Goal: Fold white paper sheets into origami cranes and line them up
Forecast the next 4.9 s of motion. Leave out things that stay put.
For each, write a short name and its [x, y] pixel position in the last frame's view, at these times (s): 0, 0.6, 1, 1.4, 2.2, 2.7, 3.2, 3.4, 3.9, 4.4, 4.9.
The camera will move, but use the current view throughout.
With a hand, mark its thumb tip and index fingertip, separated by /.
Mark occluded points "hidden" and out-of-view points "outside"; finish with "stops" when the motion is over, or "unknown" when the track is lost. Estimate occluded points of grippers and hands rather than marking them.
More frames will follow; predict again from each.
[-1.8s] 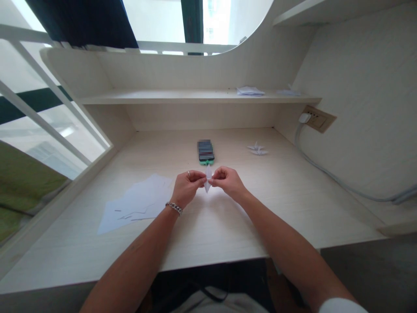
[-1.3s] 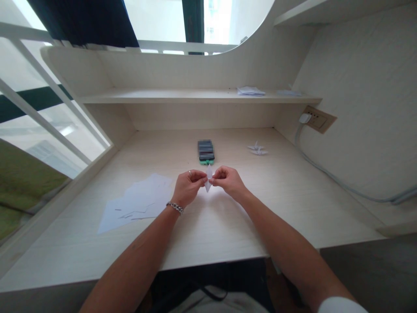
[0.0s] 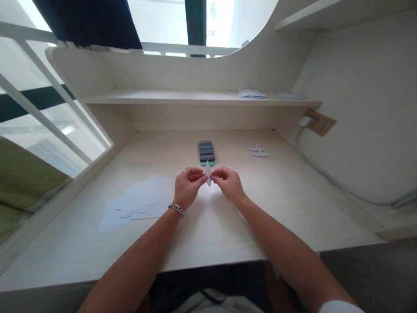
white folded paper crane: [208, 172] [208, 176] [209, 184] [208, 182] [207, 183] [205, 184] [205, 184] [205, 186] [207, 184] [207, 180] [210, 174]
left hand: [210, 178]/[202, 173] [210, 180]/[208, 177] [209, 182]/[207, 179] [208, 180]/[208, 175] [206, 178]/[208, 182] [206, 177]/[208, 182] [204, 178]/[207, 182] [205, 178]/[206, 182] [209, 177]/[210, 179] [207, 176]/[207, 180] [209, 175]/[203, 175]
right hand: [210, 176]/[211, 175] [208, 177]/[208, 177] [210, 181]/[211, 178] [210, 181]/[211, 177] [209, 179]/[207, 182] [207, 180]/[206, 182] [206, 180]/[207, 182] [207, 181]/[208, 184] [208, 177]/[210, 181] [208, 179]/[211, 183] [211, 174]/[211, 173]

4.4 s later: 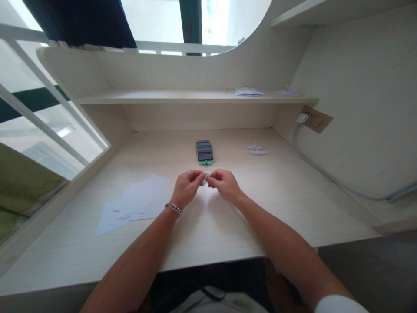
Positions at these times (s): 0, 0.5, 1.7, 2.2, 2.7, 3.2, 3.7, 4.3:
left hand: [205, 175]/[206, 179] [207, 174]/[202, 175] [207, 175]/[204, 173] [207, 174]/[205, 171] [209, 175]/[206, 174] [208, 177]/[203, 173] stops
right hand: [206, 178]/[209, 182] [209, 173]/[209, 173] [206, 176]/[204, 172] [207, 176]/[205, 173] [207, 177]/[208, 174] [208, 174]/[212, 170] [209, 174]/[210, 174] [204, 178]/[207, 177]

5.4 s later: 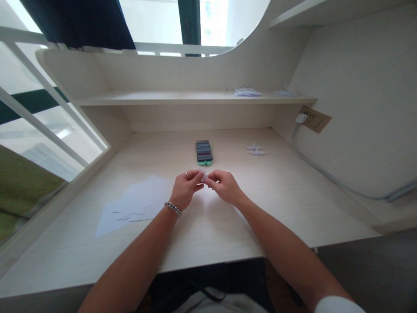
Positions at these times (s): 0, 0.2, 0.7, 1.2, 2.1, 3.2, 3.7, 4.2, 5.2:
white folded paper crane: [205, 177] [203, 177] [205, 178] [205, 180] [205, 186] [204, 184] [205, 179] [205, 179] [209, 179]
left hand: [205, 173]/[204, 176] [203, 173]/[204, 174] [207, 176]/[205, 178] [208, 177]/[206, 178] [210, 181]/[208, 185] [209, 180]/[207, 183] [208, 176]/[205, 178] [208, 174]/[204, 179] [209, 179]/[203, 178]
right hand: [203, 180]/[206, 183] [206, 177]/[205, 178] [207, 177]/[208, 174] [207, 178]/[208, 174] [210, 185]/[210, 186] [209, 180]/[207, 184] [207, 177]/[206, 177] [207, 177]/[206, 181] [209, 174]/[210, 176]

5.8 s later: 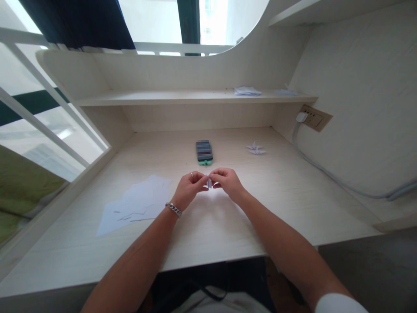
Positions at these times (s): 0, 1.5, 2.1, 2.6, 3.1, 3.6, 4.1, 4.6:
white folded paper crane: [209, 183] [207, 178] [207, 174] [210, 175] [205, 177] [207, 184] [207, 177] [207, 176]
left hand: [210, 177]/[207, 181] [207, 179]/[206, 178] [204, 174]/[200, 173] [206, 179]/[207, 179] [205, 179]/[205, 180] [207, 183]/[205, 192] [207, 175]/[204, 184] [204, 174]/[201, 183]
right hand: [209, 176]/[209, 178] [210, 178]/[207, 178] [214, 170]/[212, 172] [211, 175]/[211, 180] [209, 178]/[209, 182] [210, 183]/[210, 189] [209, 174]/[211, 180] [211, 172]/[209, 178]

